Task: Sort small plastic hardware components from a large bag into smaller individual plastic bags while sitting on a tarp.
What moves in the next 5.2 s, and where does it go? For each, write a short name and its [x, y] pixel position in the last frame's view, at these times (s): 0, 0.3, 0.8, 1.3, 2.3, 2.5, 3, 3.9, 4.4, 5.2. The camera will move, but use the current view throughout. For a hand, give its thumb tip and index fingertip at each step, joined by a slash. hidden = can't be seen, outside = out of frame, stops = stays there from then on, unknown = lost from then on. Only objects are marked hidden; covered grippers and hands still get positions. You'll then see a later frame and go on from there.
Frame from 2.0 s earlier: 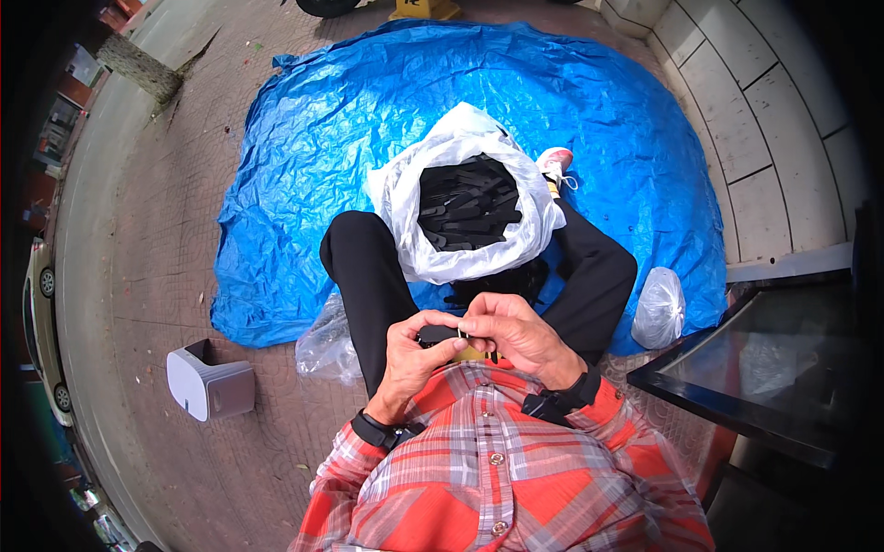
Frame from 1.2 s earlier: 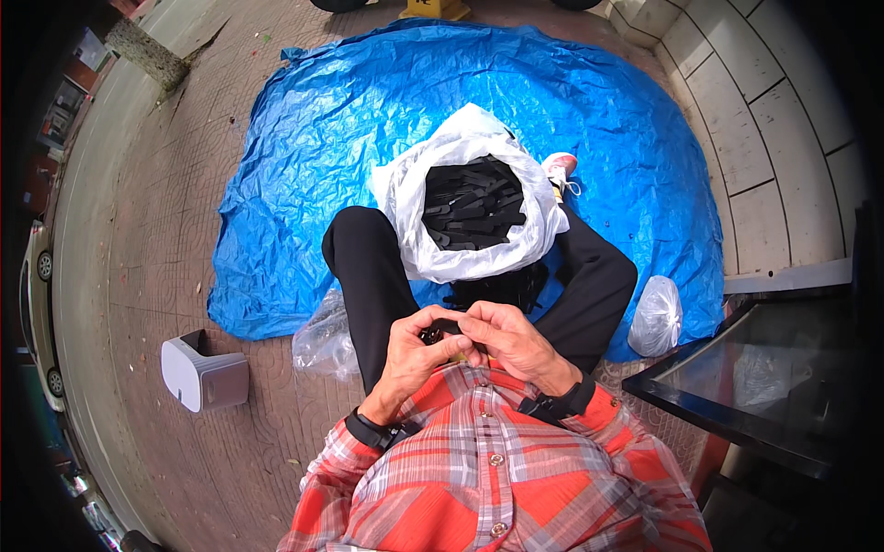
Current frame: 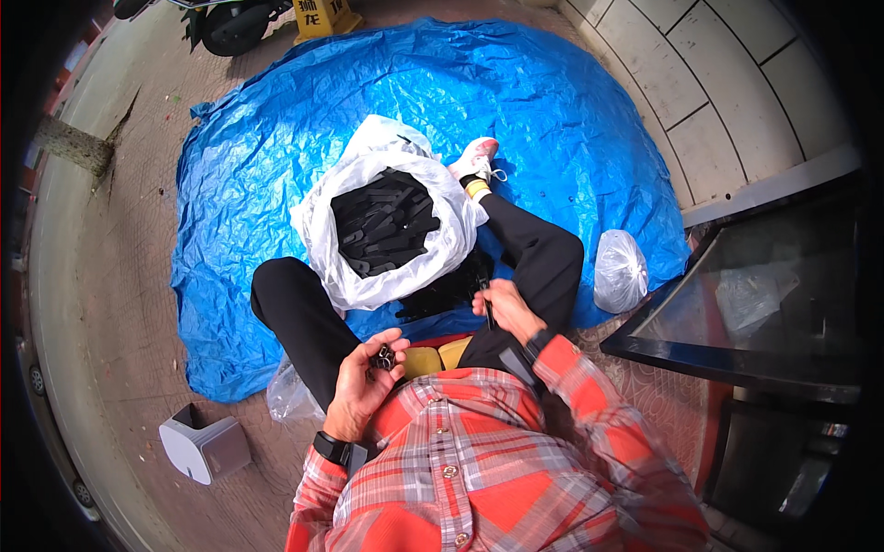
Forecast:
black fabric strap: hidden hidden hidden [413, 233] [412, 340] [409, 335] [408, 352] [394, 363] [382, 364] [377, 324]
handful of small metal buckles: [383, 359] [387, 370] [365, 382] hidden hidden hidden [360, 357] [366, 374] [358, 373] [343, 348]
left hand: [377, 340]/[394, 333] [381, 353]/[394, 351] [358, 356]/[381, 353] [373, 339]/[387, 326] [365, 332]/[384, 325] [369, 333]/[381, 321] [381, 349]/[390, 334] [397, 372]/[400, 351] [396, 374]/[390, 356] [373, 334]/[366, 327]
right hand: [484, 290]/[483, 287] [494, 252]/[495, 243] [366, 237]/[363, 233] [434, 233]/[431, 221] [424, 355]/[407, 328] [422, 350]/[405, 324] [414, 358]/[410, 357] [402, 365]/[404, 359] [401, 357]/[406, 366] [384, 330]/[387, 309]

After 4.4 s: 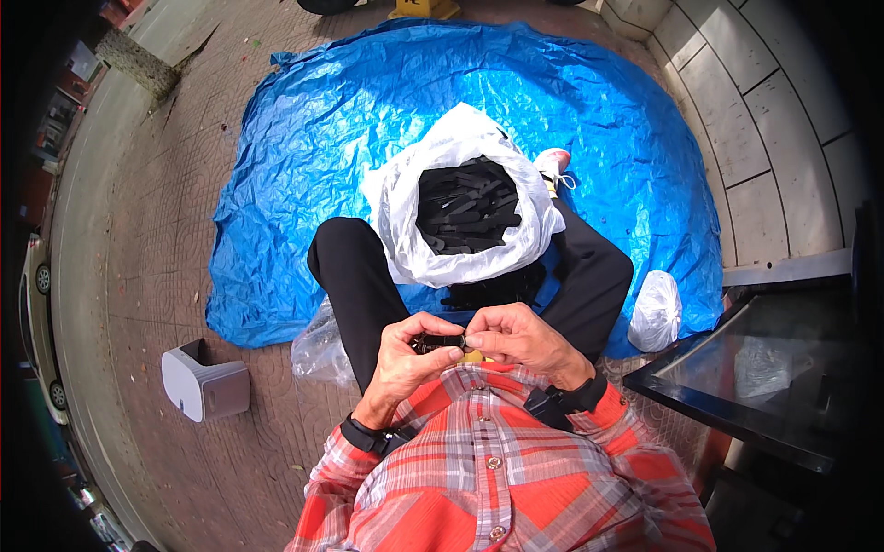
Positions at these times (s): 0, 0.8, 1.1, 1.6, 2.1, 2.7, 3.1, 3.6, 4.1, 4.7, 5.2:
black fabric strap: [449, 341] [450, 301] [441, 322] [456, 293] [464, 308] [469, 311] [468, 314] [469, 312] [451, 329] [472, 303] [447, 324]
handful of small metal buckles: [420, 345] [406, 317] [412, 319] [423, 323] [424, 328] [425, 327] [426, 329] [429, 333] [423, 335] [397, 322] hidden
left hand: [459, 354]/[455, 335] [442, 310]/[435, 302] [457, 320]/[449, 310] [457, 313]/[446, 301] [452, 318]/[447, 318] [455, 318]/[456, 314] [460, 323]/[460, 315] [460, 320]/[461, 315] [450, 321]/[459, 307] [429, 311]/[426, 288] [455, 335]/[452, 320]
right hand: [474, 337]/[472, 348] [460, 308]/[469, 288] [441, 321]/[460, 316] [458, 285]/[461, 296] [459, 303]/[467, 307] [467, 298]/[469, 316] [476, 294]/[474, 315] [467, 302]/[471, 317] [463, 349]/[475, 323] [491, 315]/[487, 330] [465, 322]/[453, 313]

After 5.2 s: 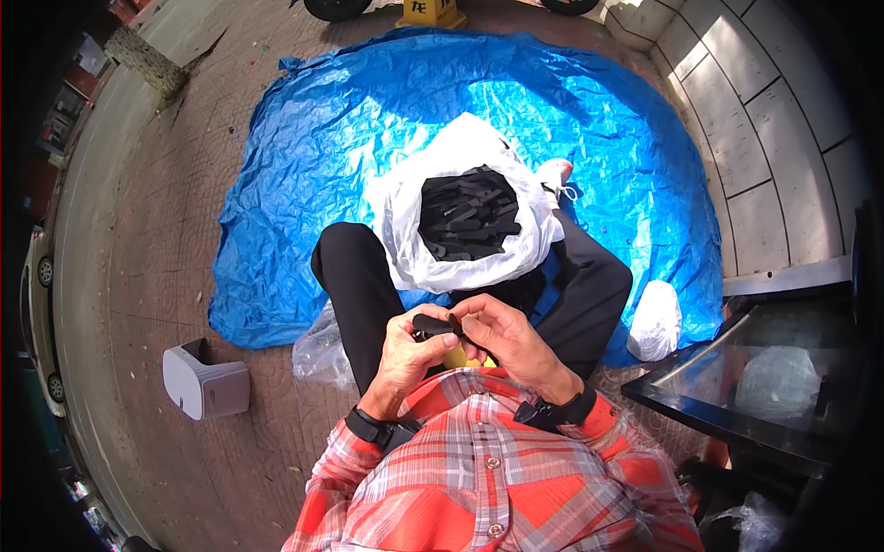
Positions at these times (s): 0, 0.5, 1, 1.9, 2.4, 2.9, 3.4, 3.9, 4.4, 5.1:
black fabric strap: [445, 327] [447, 333] [450, 336] [536, 309] hidden hidden hidden hidden hidden hidden
black fabric strap: hidden hidden hidden hidden hidden hidden [523, 253] [467, 304] [471, 316] [464, 309]
handful of small metal buckles: hidden hidden hidden [435, 343] [436, 357] [420, 345] [431, 337] [432, 345] [422, 346] [405, 313]
left hand: [452, 338]/[450, 324] [462, 347]/[458, 327] [471, 351]/[472, 332] [438, 324]/[452, 319] [451, 335]/[458, 332] [426, 321]/[436, 318] [437, 317]/[456, 306] [443, 313]/[460, 314] [433, 316]/[451, 304] [430, 306]/[433, 290]
right hand: [463, 326]/[451, 317] [472, 330]/[479, 317] [463, 339]/[462, 349] [537, 293]/[537, 289] [501, 237]/[498, 230] [483, 223]/[476, 215] [537, 259]/[530, 248] [460, 315]/[460, 299] [459, 323]/[449, 304] [478, 322]/[466, 296]

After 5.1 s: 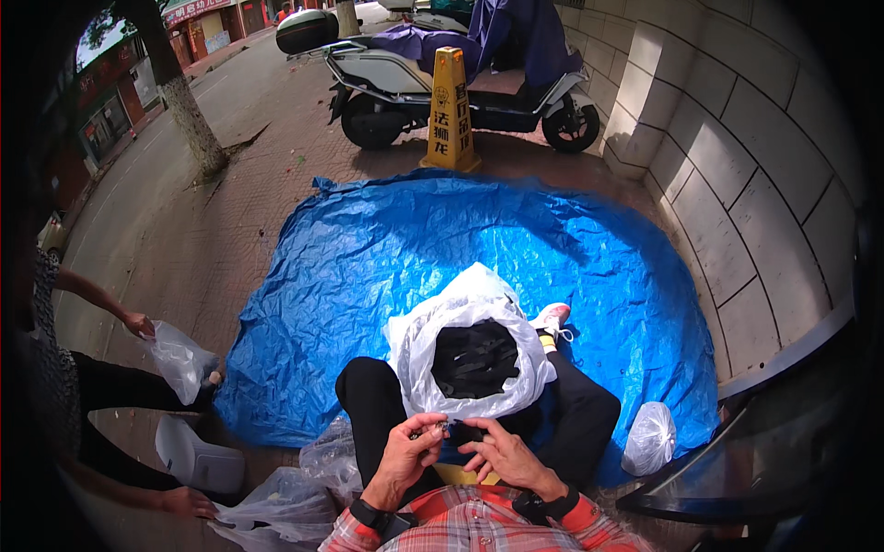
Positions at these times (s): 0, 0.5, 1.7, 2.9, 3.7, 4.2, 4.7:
black fabric strap: [467, 435] [463, 443] [452, 450] [462, 431] [473, 437] stops
handful of small metal buckles: [417, 435] [420, 438] [429, 451] [438, 449] stops
left hand: [439, 431]/[442, 418] [442, 436]/[451, 425] [460, 457]/[461, 445] [468, 444]/[462, 434] [460, 444]/[461, 439] [461, 448]/[463, 445] [465, 451]/[464, 445]
right hand: [478, 445]/[469, 424] [474, 452]/[461, 449] [470, 449]/[468, 462] [467, 430]/[475, 432] [472, 430]/[472, 442] [475, 434]/[474, 446] [479, 430]/[476, 444]

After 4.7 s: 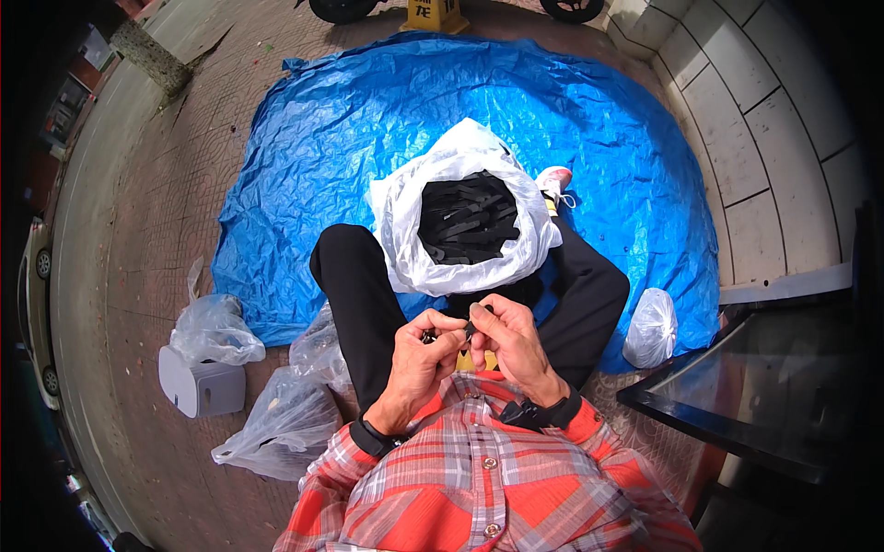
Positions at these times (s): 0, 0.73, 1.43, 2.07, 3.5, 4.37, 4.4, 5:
black fabric strap: [471, 323] [457, 336] [458, 332] [462, 347] [430, 330] [447, 343] [447, 341] [452, 335]
left hand: [460, 333]/[459, 326] [460, 330]/[460, 327] [444, 332]/[449, 317] [458, 351]/[460, 338] [448, 344]/[447, 328] [466, 352]/[464, 335] [466, 351]/[463, 334] [468, 344]/[465, 323]
right hand: [476, 307]/[473, 325] [460, 330]/[467, 328] [468, 336]/[468, 322] [469, 352]/[472, 345] [456, 331]/[441, 323] [472, 338]/[469, 329] [471, 338]/[467, 329] [479, 325]/[475, 324]

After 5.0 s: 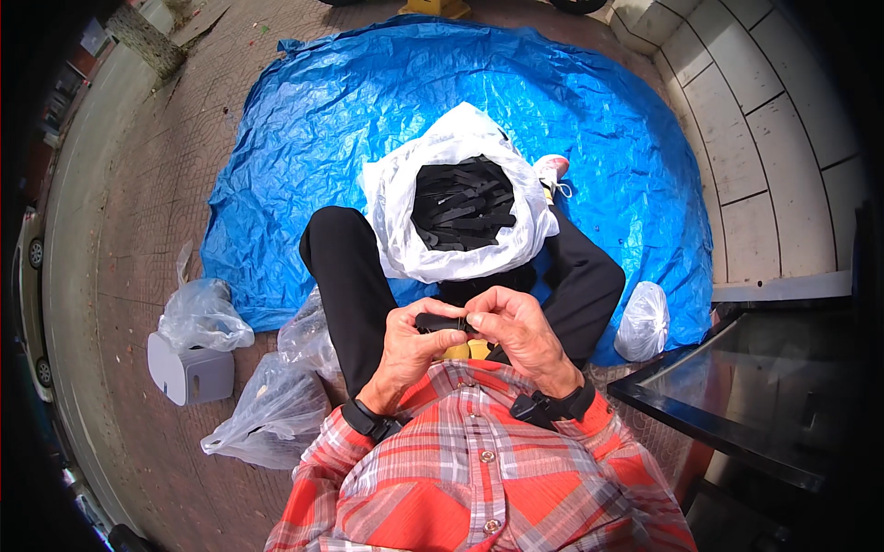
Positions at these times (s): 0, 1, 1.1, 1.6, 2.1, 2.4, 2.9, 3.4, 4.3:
black fabric strap: [446, 324] [449, 321] [449, 311] [456, 319] [529, 314] hidden hidden hidden hidden
left hand: [462, 334]/[459, 312] [470, 334]/[472, 311] [452, 318]/[462, 310] [456, 318]/[461, 316] [426, 303]/[440, 304] [422, 321]/[437, 320] [423, 305]/[429, 303] [466, 294]/[471, 291] [473, 289]/[476, 289]
right hand: [474, 315]/[470, 314] [459, 315]/[470, 290] [464, 316]/[472, 289] [473, 326]/[472, 312] [531, 289]/[530, 293] [537, 243]/[538, 237] [479, 215]/[485, 197] [483, 187]/[489, 184] [532, 221]/[533, 215]

